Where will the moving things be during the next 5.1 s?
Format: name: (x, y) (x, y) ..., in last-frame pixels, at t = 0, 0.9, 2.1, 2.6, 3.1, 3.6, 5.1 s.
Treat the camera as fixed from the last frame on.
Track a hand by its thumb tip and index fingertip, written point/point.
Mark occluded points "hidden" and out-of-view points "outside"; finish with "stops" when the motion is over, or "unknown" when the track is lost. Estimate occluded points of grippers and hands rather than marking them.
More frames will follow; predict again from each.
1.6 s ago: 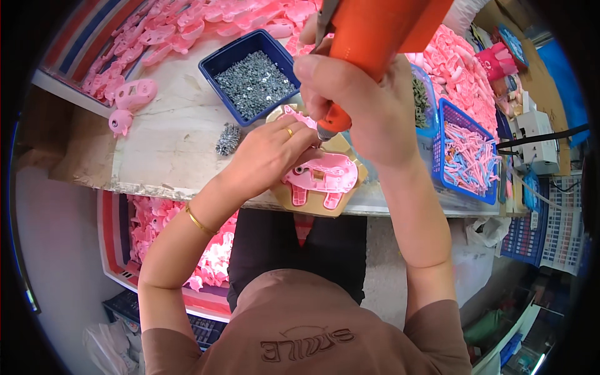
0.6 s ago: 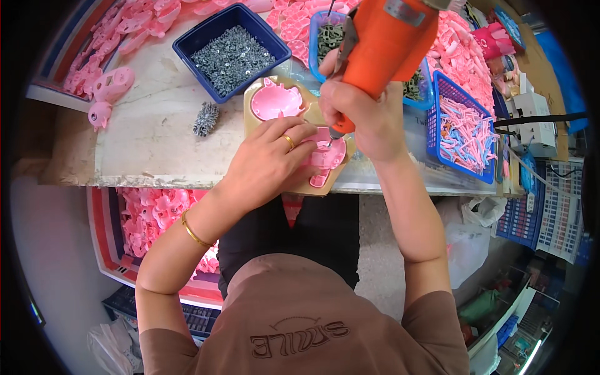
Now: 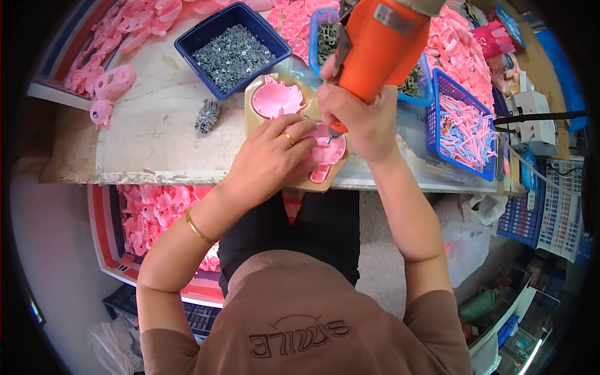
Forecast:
pink toy animal body shell: (307, 141) (307, 141) (298, 132) (157, 226) hidden hidden hidden
pink toy leg piece: hidden hidden hidden hidden hidden (426, 62) (314, 163)
left hand: (307, 162)/(308, 144) (303, 172)/(304, 143) (288, 169)/(290, 152) (146, 245)/(139, 201) (269, 199)/(281, 173) (338, 173)/(352, 146) (300, 184)/(308, 168)

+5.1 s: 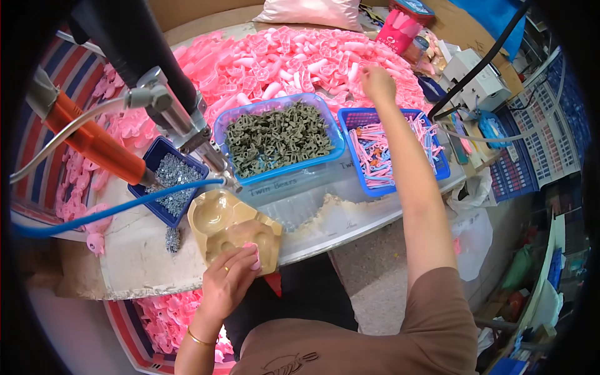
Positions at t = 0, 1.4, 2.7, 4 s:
pink toy animal body shell: hidden hidden (229, 228) (245, 232)
pink toy leg piece: (364, 72) (232, 262) (233, 267) (233, 267)
left hand: (257, 270)/(253, 259) (227, 277)/(230, 268) (219, 269)/(221, 251) (258, 255)/(248, 225)
right hand: (354, 76)/(360, 74) (236, 251)/(228, 242) (260, 189)/(255, 186) (276, 236)/(264, 214)

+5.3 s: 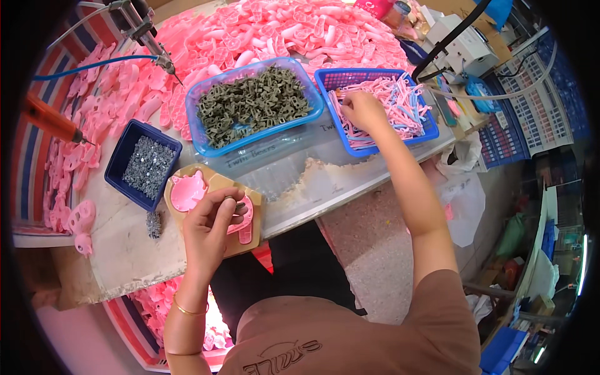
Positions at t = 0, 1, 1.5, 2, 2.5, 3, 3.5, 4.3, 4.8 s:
orange electric screwdriver: (47, 118) (47, 118) (47, 118) (47, 118) (47, 118) (47, 118) (47, 118) (100, 136) (134, 106)
thin pink lever with ring end: (345, 101) (251, 203) (245, 211) (214, 218) (212, 221) (223, 218) (225, 214) (218, 218) (218, 218)
left hand: (229, 202)/(234, 192) (230, 199)/(241, 192) (223, 204)/(237, 198) (157, 213)/(166, 201) (193, 227)/(192, 217) (220, 243)/(214, 227) (221, 243)/(213, 223) (171, 173)/(166, 172) (172, 176)/(168, 171)
right hand: (346, 109)/(348, 106) (266, 206)/(258, 196) (258, 219)/(248, 209) (221, 220)/(215, 211) (222, 221)/(220, 213) (233, 217)/(233, 207) (242, 212)/(247, 204) (49, 189)/(54, 144) (101, 170)/(103, 139)

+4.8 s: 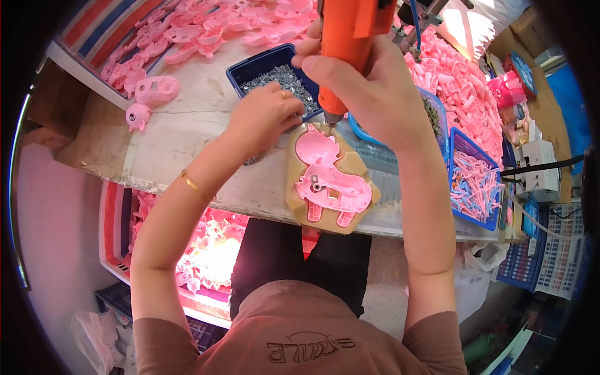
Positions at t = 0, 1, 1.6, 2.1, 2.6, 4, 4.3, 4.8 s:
orange electric screwdriver: (349, 42) (417, 109) (413, 115) (384, 83) (215, 27) stops
black and silver pneumatic screwdriver: (422, 21) (422, 21) hidden hidden (375, 35) (401, 33) outside outside
pink toy animal body shell: (331, 180) (331, 180) (331, 180) (331, 180) (331, 180) (332, 186) (199, 237) hidden
pink toy leg piece: (345, 217) (345, 217) (345, 217) (345, 217) (345, 217) (338, 231) hidden hidden
left hand: (297, 120)/(297, 113) (336, 203)/(347, 180) (336, 205)/(337, 188) (327, 210)/(333, 189) (321, 215)/(338, 190) (295, 216)/(298, 207) (174, 256)/(172, 232) (270, 235)/(281, 211)
right hand: (301, 63)/(310, 39) (363, 142)/(366, 120) (359, 147)/(369, 129) (376, 113)/(376, 69) unknown

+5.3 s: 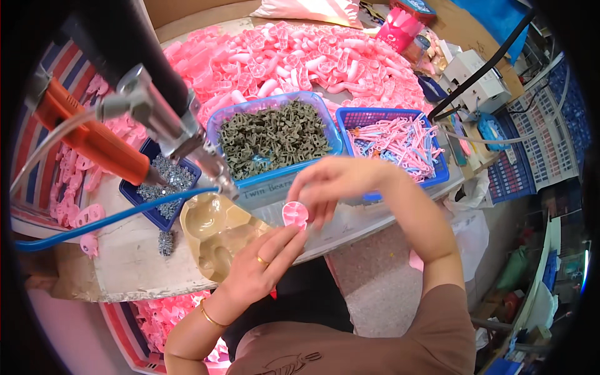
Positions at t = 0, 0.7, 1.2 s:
pink toy leg piece: (295, 217) (252, 254) (265, 258)
pink toy leg piece: hidden (328, 88) (238, 253)
left hand: (293, 252)/(302, 233) (254, 281)/(258, 267) (259, 293)/(266, 281)
right hand: (300, 186)/(299, 197) (330, 89)/(330, 87) (237, 245)/(228, 232)

